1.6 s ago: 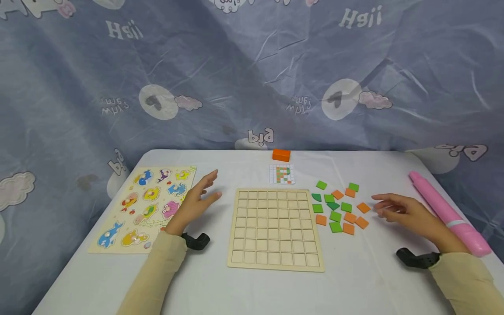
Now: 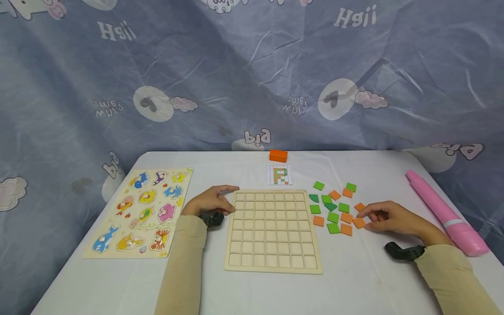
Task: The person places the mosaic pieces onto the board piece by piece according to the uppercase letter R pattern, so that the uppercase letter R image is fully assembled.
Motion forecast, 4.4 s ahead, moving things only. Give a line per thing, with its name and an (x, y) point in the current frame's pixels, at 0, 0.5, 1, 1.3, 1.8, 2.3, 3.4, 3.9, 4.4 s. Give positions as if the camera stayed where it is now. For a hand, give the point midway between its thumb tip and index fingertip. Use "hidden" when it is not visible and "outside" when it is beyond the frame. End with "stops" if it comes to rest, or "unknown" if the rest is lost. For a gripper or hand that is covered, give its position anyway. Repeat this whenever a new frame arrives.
orange square tile: (359, 223) (364, 214) (358, 210) (347, 211) (327, 211) (309, 208) (282, 205) (270, 204) (264, 203)
right hand: (369, 223) (375, 215) (368, 213) (357, 213) (335, 212) (317, 209) (289, 207) (278, 204) (271, 204)

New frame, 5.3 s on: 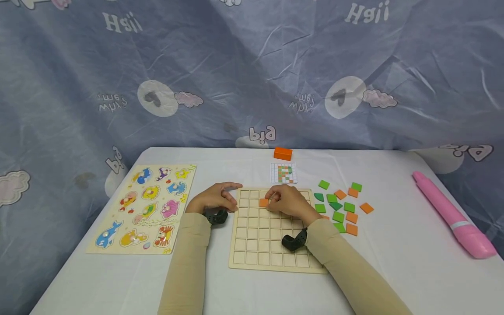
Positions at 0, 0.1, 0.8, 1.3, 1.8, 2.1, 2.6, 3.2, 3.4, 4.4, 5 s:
right hand: (272, 205) (272, 204) (304, 189) (343, 179) (366, 178) (367, 178) (370, 182) (369, 186) (369, 187) (368, 187) (365, 182)

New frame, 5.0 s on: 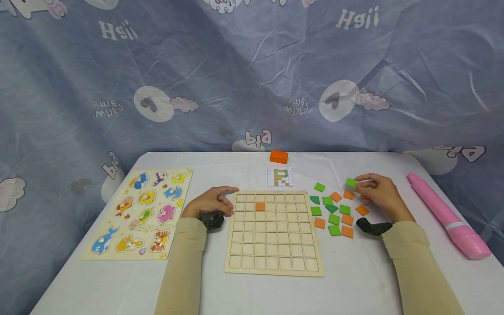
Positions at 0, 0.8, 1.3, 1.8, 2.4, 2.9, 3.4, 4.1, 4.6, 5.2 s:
light green square tile: (351, 183) (318, 187) (299, 192) (283, 198) (273, 205) stops
right hand: (360, 184) (327, 188) (308, 193) (292, 198) (283, 204) (280, 207) (282, 205) (325, 197) (357, 203) (367, 205)

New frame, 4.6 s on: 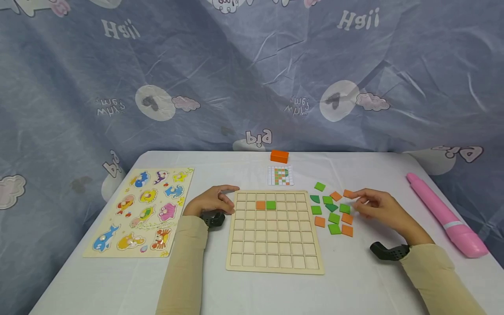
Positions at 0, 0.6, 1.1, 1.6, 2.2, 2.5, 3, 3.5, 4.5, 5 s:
orange square tile: (362, 209) (362, 209) (362, 209) (362, 209) (362, 209) (362, 206) (356, 203) (336, 199) (294, 201) (286, 204)
right hand: (357, 202) (367, 204) (373, 206) (371, 209) (372, 210) (373, 208) (366, 205) (345, 201) (303, 203) (294, 205)

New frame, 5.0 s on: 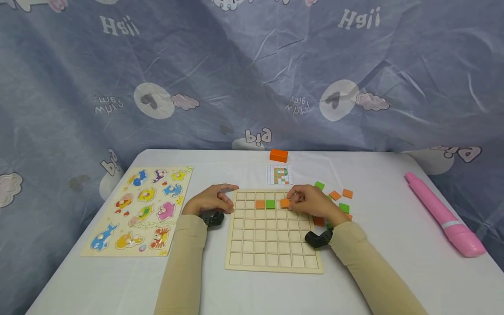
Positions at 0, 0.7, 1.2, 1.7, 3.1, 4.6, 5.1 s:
right hand: (294, 204) (289, 206) (298, 201) (326, 199) (340, 209) (340, 201) (334, 199)

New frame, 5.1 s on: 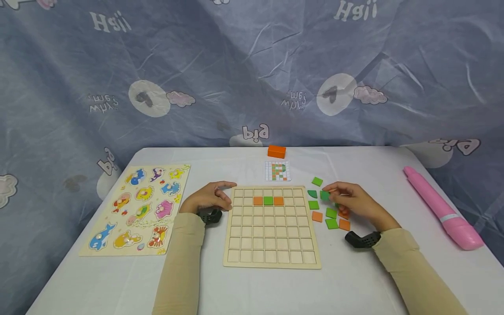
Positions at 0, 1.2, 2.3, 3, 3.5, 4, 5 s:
dark green quarter-circle tile: (325, 195) (296, 197) (288, 200) stops
right hand: (332, 195) (301, 194) (294, 199) (298, 199) (321, 205) (341, 217) (342, 225)

